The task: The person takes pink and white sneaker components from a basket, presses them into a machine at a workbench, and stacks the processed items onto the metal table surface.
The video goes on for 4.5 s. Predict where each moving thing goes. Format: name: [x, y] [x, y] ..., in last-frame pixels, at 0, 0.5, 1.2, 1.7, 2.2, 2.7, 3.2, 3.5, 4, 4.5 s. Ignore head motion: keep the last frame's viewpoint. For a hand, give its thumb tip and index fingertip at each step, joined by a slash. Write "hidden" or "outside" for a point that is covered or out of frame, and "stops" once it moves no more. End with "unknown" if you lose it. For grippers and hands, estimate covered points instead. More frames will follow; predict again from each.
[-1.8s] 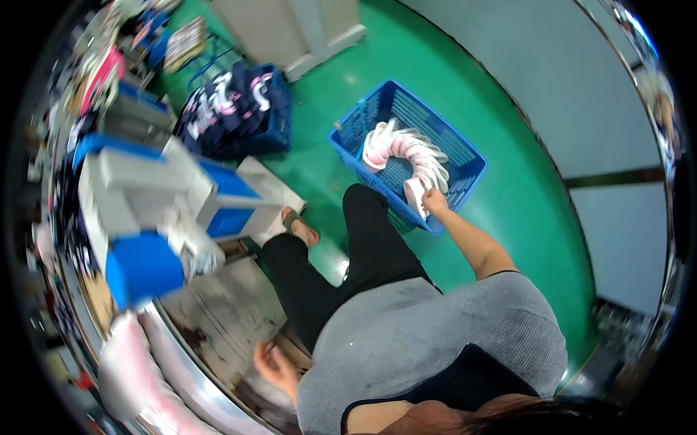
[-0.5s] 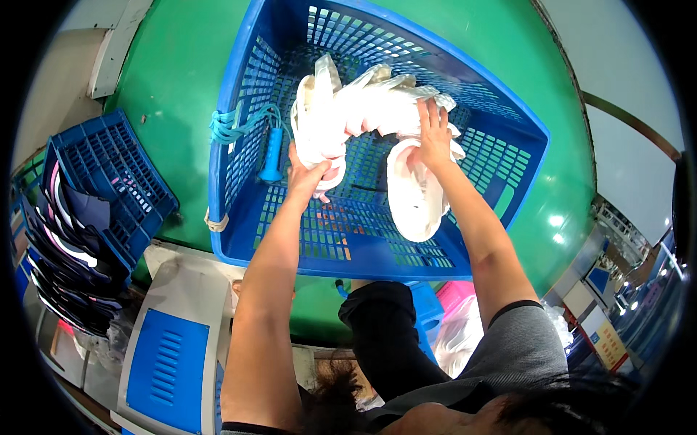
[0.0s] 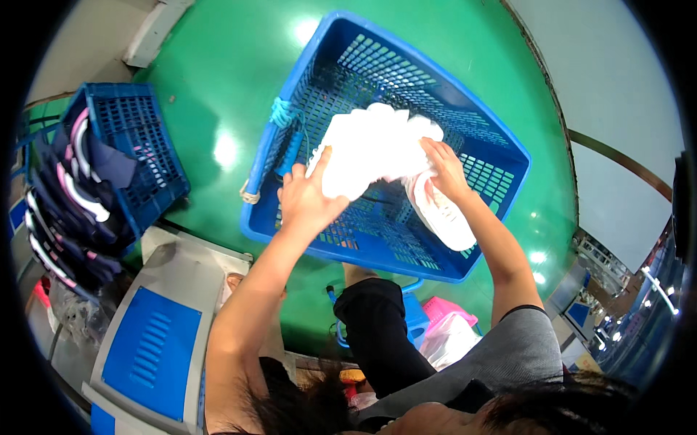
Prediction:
stack of pink and white shoe uppers: [381, 152] outside [395, 422] outside outside [332, 427] outside outside stops
right hand: [435, 175]/[421, 143] [477, 369]/[488, 335] outside outside outside outside outside outside outside outside

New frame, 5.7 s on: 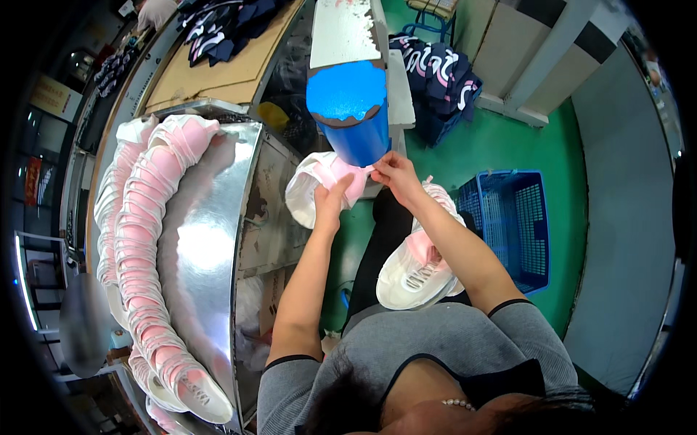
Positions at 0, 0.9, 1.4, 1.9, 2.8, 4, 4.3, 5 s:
stack of pink and white shoe uppers: [419, 259] [429, 246] stops
small bunch of pink and white shoe uppers: [323, 185] [161, 246] [155, 237] stops
small bunch of pink and white shoe uppers: hidden hidden [385, 225] [315, 245] [345, 217] [299, 192] [292, 195] [149, 338]
pink and white shoe upper: hidden hidden hidden hidden hidden [352, 224] [357, 220] [335, 236]
left hand: [348, 178]/[348, 169] [186, 196]/[178, 198] [385, 315]/[401, 277] [328, 227]/[343, 216] [324, 160]/[333, 158] [324, 186]/[319, 175] [325, 180]/[322, 171] [141, 294]/[140, 287]
right hand: [377, 160]/[379, 164] [442, 240]/[437, 216] [425, 174]/[438, 144] [359, 194]/[361, 190] [353, 159]/[355, 164] [347, 174]/[349, 177] [351, 169]/[354, 172] [360, 200]/[356, 195]

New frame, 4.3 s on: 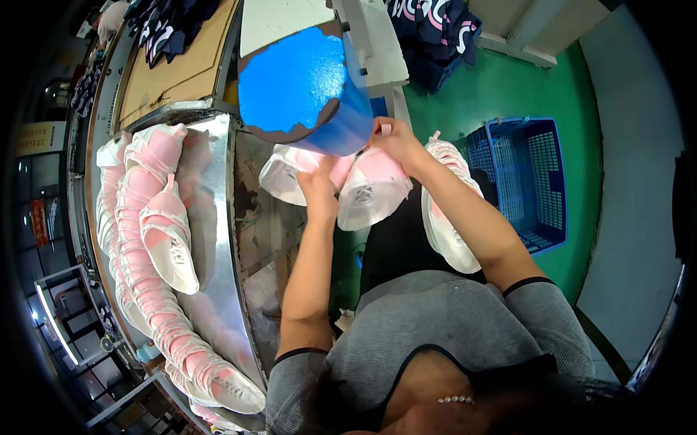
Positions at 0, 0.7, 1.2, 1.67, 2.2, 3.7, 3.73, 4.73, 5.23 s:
stack of pink and white shoe uppers: [449, 209] [449, 209] [449, 209] [449, 209] [454, 212] [438, 194] stops
small bunch of pink and white shoe uppers: [300, 174] [180, 339] [170, 278] [166, 257] stops
pink and white shoe upper: [372, 189] [352, 205] [363, 192] [308, 175] [327, 181] [171, 279] stops
small bunch of pink and white shoe uppers: hidden hidden hidden hidden hidden [365, 206] [362, 204] [373, 186] [333, 216]
left hand: [333, 151]/[328, 140] [163, 301]/[161, 292] [172, 269]/[169, 264] [336, 164]/[341, 159] [299, 152]/[315, 146] [375, 192]/[383, 169] [370, 193]/[378, 172] [328, 132]/[338, 125] [348, 200]/[344, 182]
right hand: [361, 135]/[365, 138] [374, 171]/[369, 165] [370, 179]/[372, 173] [362, 152]/[366, 153] [423, 157]/[420, 130] [401, 168]/[407, 144] [403, 163]/[406, 146] [364, 125]/[365, 128] [380, 146]/[373, 150]

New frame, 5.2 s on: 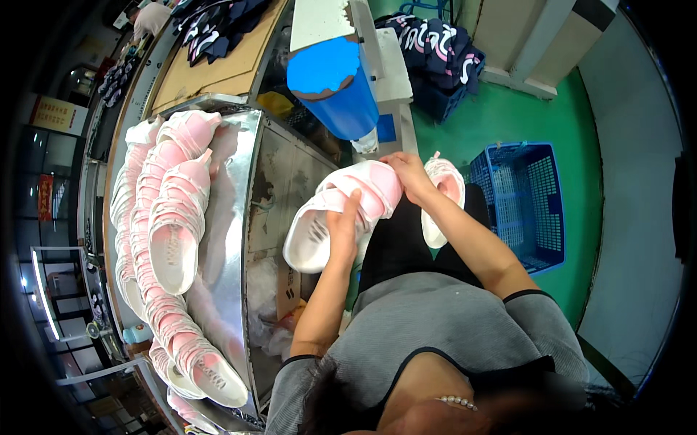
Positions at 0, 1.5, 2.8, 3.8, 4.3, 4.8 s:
small bunch of pink and white shoe uppers: [341, 214] [303, 179] [176, 271] [176, 271] [176, 271] hidden
pink and white shoe upper: hidden [365, 200] [334, 197] [309, 228] [201, 317] hidden
left hand: [357, 193]/[354, 180] [301, 165]/[305, 158] [348, 181]/[354, 177] [303, 220]/[309, 213] [181, 278]/[184, 266] [327, 183]/[333, 181]
right hand: [388, 156]/[382, 160] [387, 141]/[383, 141] [372, 173]/[369, 172] [443, 192]/[434, 166] [442, 177]/[434, 156] [466, 175]/[465, 149]

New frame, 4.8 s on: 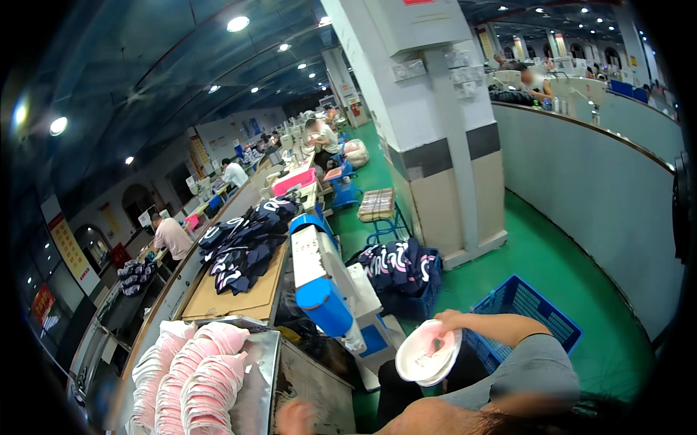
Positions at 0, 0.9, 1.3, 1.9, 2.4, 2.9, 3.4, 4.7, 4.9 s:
stack of pink and white shoe uppers: [428, 352] [420, 371] [401, 373] [430, 374] [402, 373] [397, 367] [376, 376] [397, 374] [403, 371]
small bunch of pink and white shoe uppers: hidden hidden hidden [340, 394] [331, 367] [348, 353] hidden [339, 363] [305, 379]
left hand: [332, 373]/[337, 375] [433, 356]/[442, 363] [410, 362]/[421, 364] [369, 371]/[375, 372] [356, 353]/[361, 352] [336, 349]/[342, 346] [387, 356]/[387, 355] [335, 351]/[343, 349] [312, 375]/[313, 375]
right hand: [440, 340]/[434, 324] [440, 332]/[449, 329] [428, 343]/[430, 344] [420, 329]/[424, 327] [364, 343]/[367, 344] [372, 322]/[373, 325] [398, 331]/[400, 335] [368, 331]/[364, 335] [387, 322]/[390, 328]

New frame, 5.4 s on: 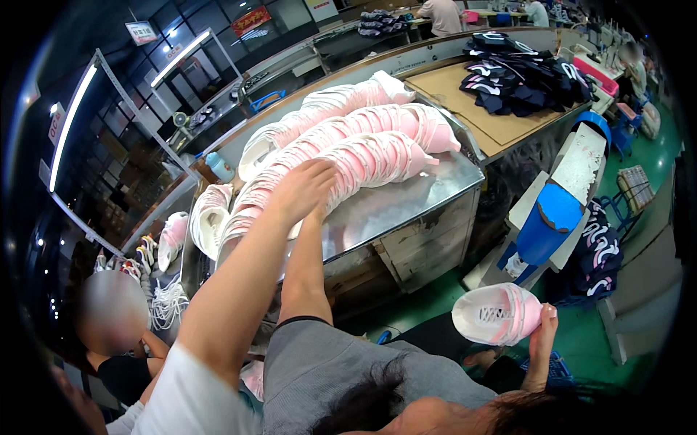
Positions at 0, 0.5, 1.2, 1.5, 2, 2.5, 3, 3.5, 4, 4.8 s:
stack of pink and white shoe uppers: [498, 314] [488, 291] [490, 305] [497, 302] [485, 285] [481, 241] [482, 267] [385, 158] hidden hidden
small bunch of pink and white shoe uppers: [305, 207] [340, 188] hidden hidden hidden hidden hidden hidden hidden hidden
long stack of pink and white shoe uppers: [539, 372] [539, 372] [539, 372] [539, 372] [539, 372] [539, 372] [539, 372] [539, 372] [520, 407] [513, 398]
left hand: [338, 177]/[334, 175] [497, 232]/[496, 234] [504, 254]/[506, 258] [500, 249]/[503, 253] [470, 284]/[467, 282] [500, 253]/[501, 249] [500, 240]/[506, 244] [404, 166]/[401, 159] [424, 267]/[426, 251] [518, 365]/[527, 362]
right hand: [547, 306]/[544, 304] [522, 292]/[520, 292] [506, 270]/[511, 269] [516, 265]/[513, 268] [522, 282]/[518, 279] [519, 264]/[517, 266] [526, 248]/[523, 250] [523, 393]/[524, 392] [461, 432]/[469, 434] [461, 421]/[477, 424]

